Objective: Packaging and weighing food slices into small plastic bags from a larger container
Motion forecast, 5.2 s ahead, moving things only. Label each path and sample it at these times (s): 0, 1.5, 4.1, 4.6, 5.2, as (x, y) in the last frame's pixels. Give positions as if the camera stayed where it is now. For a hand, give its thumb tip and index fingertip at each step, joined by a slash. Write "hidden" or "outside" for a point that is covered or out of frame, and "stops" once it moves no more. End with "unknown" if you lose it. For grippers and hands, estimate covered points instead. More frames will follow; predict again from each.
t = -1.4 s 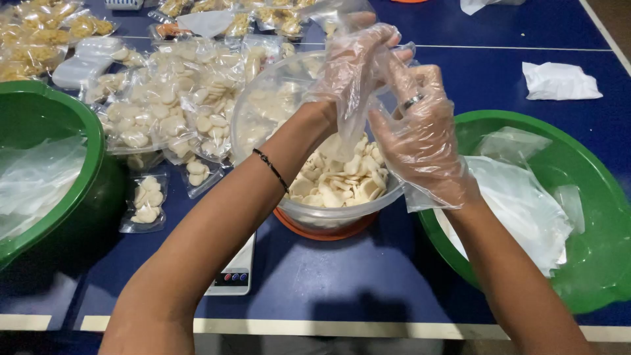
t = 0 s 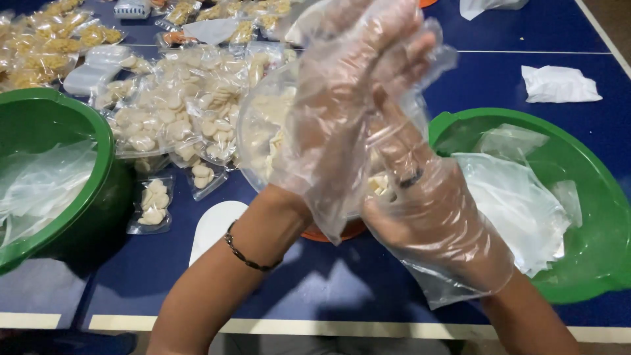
small clear plastic bag: (370, 89) (350, 161) (360, 189) (257, 41) (231, 43)
left hand: (381, 69)/(404, 10) (310, 113)/(355, 97) (411, 193)/(411, 168) (231, 22)/outside (248, 54)/outside
right hand: (365, 179)/(359, 136) (355, 237)/(341, 181) unknown

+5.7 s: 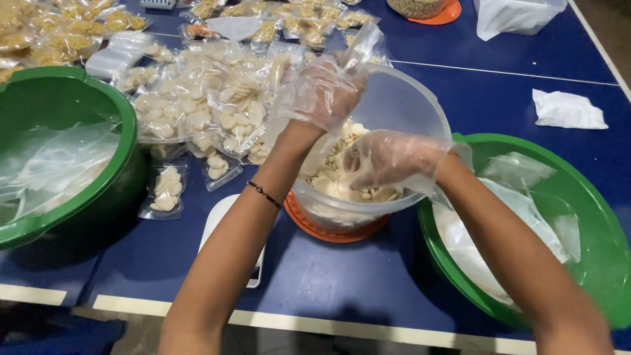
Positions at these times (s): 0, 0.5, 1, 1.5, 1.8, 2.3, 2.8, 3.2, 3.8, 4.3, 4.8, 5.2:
small clear plastic bag: (345, 64) (333, 46) (275, 60) (290, 77) (300, 81) (332, 89) (335, 100) (338, 108) (336, 102) (340, 110) (335, 117) (332, 113)
round pale food slice: hidden hidden (339, 102) (336, 100) (313, 92) (322, 84) (300, 109) (306, 114) (320, 107) (322, 122) (320, 124) (318, 112)
left hand: (367, 75)/(356, 83) (353, 39)/(362, 67) (238, 27)/(275, 15) (254, 51)/(299, 25) (255, 60)/(303, 37) (311, 75)/(354, 65) (283, 79)/(302, 66) (289, 80)/(309, 69) (330, 105)/(317, 59) (326, 104)/(326, 75) (355, 126)/(339, 80) (335, 117)/(341, 83)
right hand: (356, 189)/(352, 175) (334, 185)/(328, 177) (342, 102)/(352, 90) (348, 106)/(354, 101) (358, 139)/(324, 109) (342, 141)/(344, 112) (351, 158)/(345, 142) (357, 166)/(330, 131) (374, 153)/(351, 120) (370, 159)/(358, 146) (380, 162)/(355, 123) (379, 163)/(356, 130)

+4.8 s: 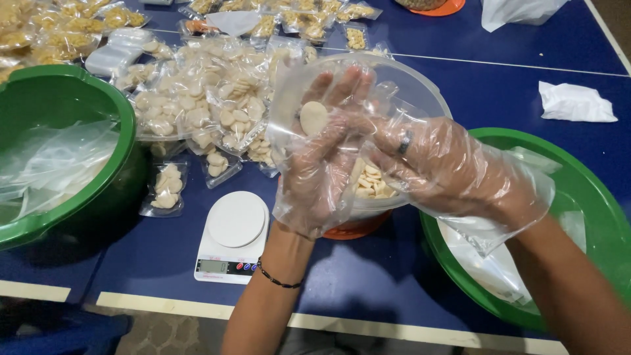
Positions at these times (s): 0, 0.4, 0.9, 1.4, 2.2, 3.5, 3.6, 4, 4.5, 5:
small clear plastic bag: (330, 110) (326, 107) (350, 121) (327, 150) (371, 249) (356, 295) (357, 296) (350, 300) (347, 300) (343, 303)
round pale food slice: (314, 118) (312, 106) (330, 122) (309, 149) (363, 242) (332, 297) (328, 299) (326, 305) (316, 295) (318, 302)
left hand: (350, 120)/(333, 73) (328, 110)/(335, 75) (289, 106)/(310, 66) (249, 152)/(294, 91) (342, 253)/(315, 186) (348, 307)/(347, 260) (305, 282)/(334, 258) (309, 282)/(342, 267) (298, 280)/(332, 262) (307, 283)/(345, 287)
right hand: (377, 157)/(351, 117) (375, 158)/(351, 124) (393, 170)/(370, 139) (367, 202)/(342, 167) (417, 279)/(384, 263) (380, 327)/(341, 299) (380, 329)/(340, 299) (374, 341)/(339, 301) (371, 334)/(337, 305) (364, 340)/(330, 311)

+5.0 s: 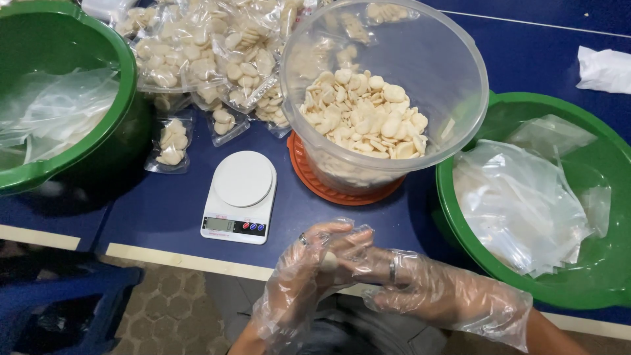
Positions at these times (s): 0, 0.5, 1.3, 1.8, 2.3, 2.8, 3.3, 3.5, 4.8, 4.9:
small clear plastic bag: (355, 264) (349, 265) (354, 258) (365, 208) (392, 79) (396, 16) (390, 19) (391, 23) (406, 36) (406, 38)
round pale food slice: (328, 261) (324, 260) (323, 254) (324, 207) (329, 95) (337, 25) (330, 32) (332, 36) (354, 37) (358, 40)
left hand: (319, 241)/(357, 248) (312, 239)/(342, 224) (343, 255)/(347, 229) (351, 210)/(354, 201) (356, 124)/(346, 64) (328, 6)/outside (333, 16)/(349, 2) (336, 24)/(356, 9) (373, 40)/(378, 25) (374, 45)/(377, 34)
right hand: (374, 301)/(340, 271) (359, 290)/(326, 273) (369, 284)/(344, 262) (408, 241)/(370, 193) (425, 110)/(399, 51) (433, 39)/(411, 29) (446, 58)/(441, 14) (473, 69)/(426, 39) (452, 81)/(450, 46) (466, 69)/(438, 61)

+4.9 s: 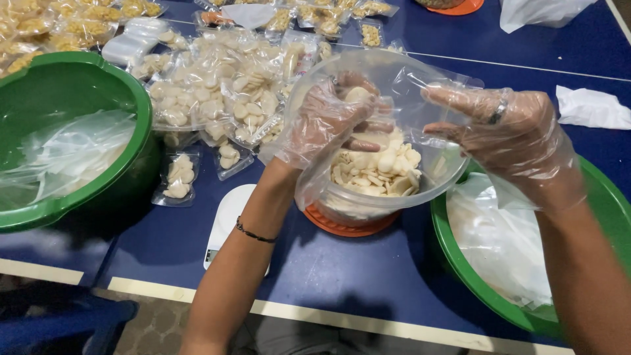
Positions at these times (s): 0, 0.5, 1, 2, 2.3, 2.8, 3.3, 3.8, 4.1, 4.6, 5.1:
small clear plastic bag: (399, 94) (394, 76) (396, 72) (384, 55) (380, 53) (381, 57) (380, 54) (377, 54) (377, 58) (381, 57) (373, 42)
round pale food slice: (358, 97) (340, 86) (342, 86) (339, 59) (334, 58) (336, 60) (337, 59) (332, 58) (336, 60) (339, 60) (326, 53)
round pale food slice: hidden hidden hidden (457, 55) (450, 63) (442, 66) (444, 64) (445, 78) (443, 79) (435, 84) (448, 84)
left hand: (372, 102)/(374, 91) (343, 88)/(384, 94) (348, 88)/(383, 96) (358, 60)/(355, 58) (353, 59)/(351, 56) (356, 61)/(352, 58) (358, 59)/(349, 58) (353, 57)/(343, 55) (353, 65)/(349, 53) (315, 52)/(346, 53) (344, 54)/(349, 52)
right hand: (453, 118)/(428, 112) (444, 77)/(439, 75) (384, 169)/(368, 159) (459, 57)/(474, 47) (452, 64)/(467, 56) (443, 68)/(458, 62) (444, 61)/(459, 58) (457, 72)/(443, 68) (433, 69)/(430, 64) (426, 76)/(426, 54) (443, 69)/(447, 65)

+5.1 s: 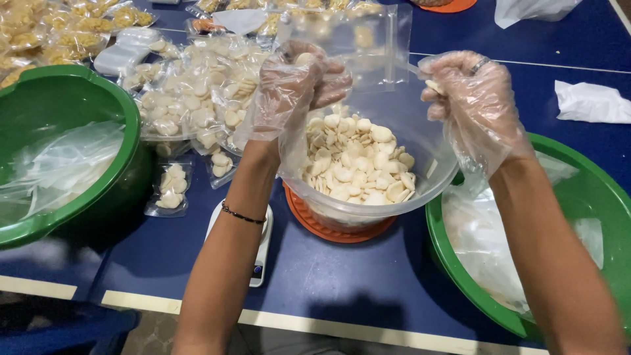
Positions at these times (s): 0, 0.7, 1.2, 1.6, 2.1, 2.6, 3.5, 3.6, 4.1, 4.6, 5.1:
small clear plastic bag: (353, 47) (370, 76) (366, 69) (360, 59) (364, 59) (363, 61) (367, 64) (366, 63) (367, 68) (377, 77) (379, 78)
round pale food slice: (306, 60) (328, 76) (326, 73) (315, 66) (316, 65) (318, 66) (321, 68) (321, 68) (320, 69) (332, 79) (337, 80)
round pale food slice: (434, 87) hidden hidden hidden (442, 63) (435, 66) (411, 73) (407, 80) (376, 78) (365, 79) (363, 79)
left hand: (322, 61)/(331, 57) (351, 80)/(345, 72) (346, 77)/(342, 64) (336, 62)/(333, 62) (338, 67)/(332, 59) (339, 66)/(333, 62) (342, 61)/(340, 63) (342, 61)/(339, 64) (338, 75)/(340, 67) (343, 90)/(340, 78) (323, 69)/(338, 89)
right hand: (428, 71)/(432, 68) (391, 123)/(413, 52) (396, 99)/(407, 67) (425, 92)/(432, 22) (434, 59)/(448, 52) (426, 58)/(436, 57) (418, 73)/(427, 73) (418, 73)/(423, 73) (430, 93)/(398, 80) (404, 112)/(375, 92) (473, 135)/(380, 88)

